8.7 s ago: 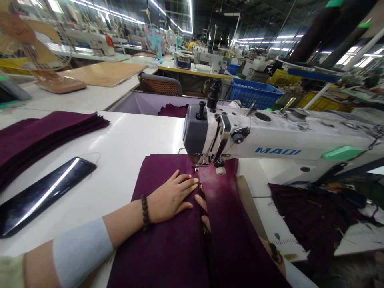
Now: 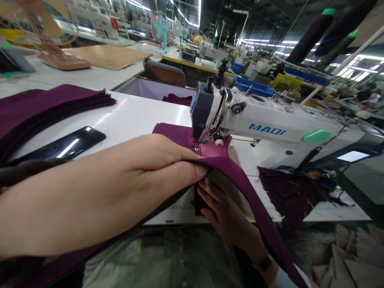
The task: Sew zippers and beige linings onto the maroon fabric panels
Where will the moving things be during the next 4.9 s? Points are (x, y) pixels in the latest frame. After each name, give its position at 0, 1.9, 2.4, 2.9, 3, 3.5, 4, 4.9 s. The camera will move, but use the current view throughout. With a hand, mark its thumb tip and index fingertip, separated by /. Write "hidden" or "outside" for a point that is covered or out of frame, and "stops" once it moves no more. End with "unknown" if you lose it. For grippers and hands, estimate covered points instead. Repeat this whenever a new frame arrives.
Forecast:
maroon fabric panel with zipper and beige lining: (201, 160) (192, 196) (193, 193) (192, 193) (193, 192) (189, 189) (189, 186) (190, 178)
left hand: (203, 176)/(201, 171) (185, 233)/(199, 202) (188, 234)/(201, 209) (188, 234)/(201, 212) (188, 234)/(201, 211) (187, 237)/(201, 212) (193, 237)/(204, 210) (193, 217)/(202, 197)

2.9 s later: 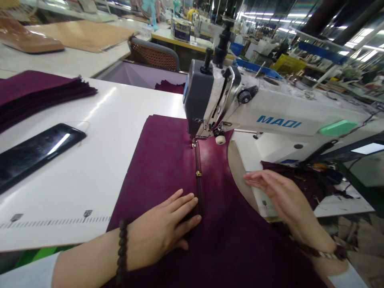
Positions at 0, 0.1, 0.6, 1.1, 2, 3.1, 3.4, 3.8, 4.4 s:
maroon fabric panel with zipper and beige lining: (191, 196) (191, 195) (187, 192) (187, 188) (188, 179) (187, 164) (187, 163) (186, 162) (187, 160)
left hand: (188, 243)/(201, 217) (188, 243)/(201, 217) (187, 245)/(201, 218) (193, 247)/(204, 215) (193, 223)/(202, 200) (187, 182)/(196, 170) (186, 179)/(195, 166) (185, 181)/(194, 163) (192, 182)/(197, 165)
right hand: (260, 174)/(249, 173) (248, 180)/(237, 170) (212, 189)/(198, 175) (212, 187)/(199, 175) (210, 176)/(199, 164) (204, 151)/(197, 145) (203, 148)/(200, 151) (196, 151)/(197, 148) (196, 153)/(198, 152)

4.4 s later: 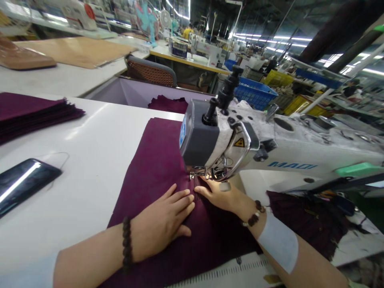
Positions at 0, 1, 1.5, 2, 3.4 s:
maroon fabric panel with zipper and beige lining: (186, 198) (187, 197) (185, 197) (185, 193) (183, 181)
left hand: (192, 232)/(198, 205) (191, 235)/(197, 205) (190, 233)/(196, 200) (191, 232)/(197, 201) (189, 200)/(194, 184)
right hand: (196, 188)/(198, 185) (200, 184)/(198, 186) (199, 182)/(198, 184) (197, 187)/(199, 186) (205, 172)/(205, 169)

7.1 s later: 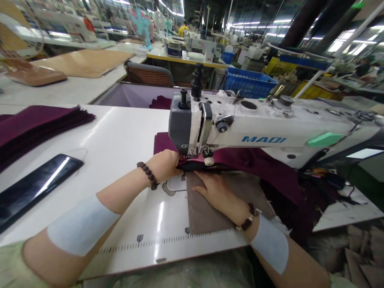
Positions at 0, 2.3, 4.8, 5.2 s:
maroon fabric panel with zipper and beige lining: (231, 162) (215, 176) (212, 177) (211, 175)
right hand: (193, 188)/(193, 172) (204, 181)/(198, 174) (224, 199)/(214, 200) (199, 181)/(193, 167)

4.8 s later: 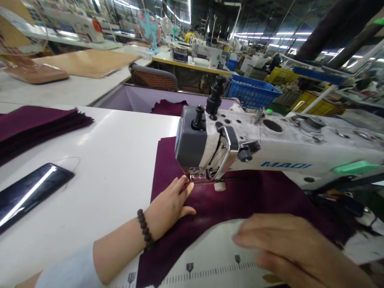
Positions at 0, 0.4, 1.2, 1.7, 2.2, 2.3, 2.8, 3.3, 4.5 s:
left hand: (194, 214)/(194, 185) (196, 210)/(196, 185) (194, 211)/(194, 183) (195, 211)/(192, 185) (196, 214)/(196, 181) (196, 214)/(195, 181) (196, 214)/(195, 181) (194, 212)/(195, 185) (194, 202)/(195, 180)
right hand: (241, 239)/(227, 236) (205, 201)/(198, 184) (201, 199)/(197, 181) (201, 199)/(197, 180) (201, 198)/(196, 180) (201, 198)/(196, 180) (201, 198)/(195, 180) (202, 198)/(195, 180) (199, 193)/(194, 181)

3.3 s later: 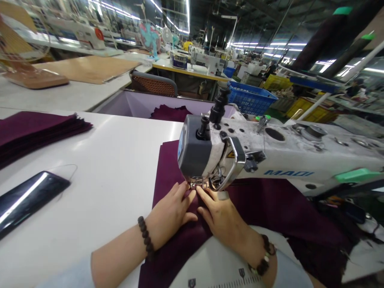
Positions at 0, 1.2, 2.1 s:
maroon fabric panel with zipper and beige lining: (219, 204) (219, 204) (208, 241)
left hand: (195, 221)/(196, 192) (196, 211)/(196, 188) (192, 211)/(193, 198)
right hand: (204, 207)/(196, 188) (200, 201)/(195, 189) (211, 213)/(201, 197)

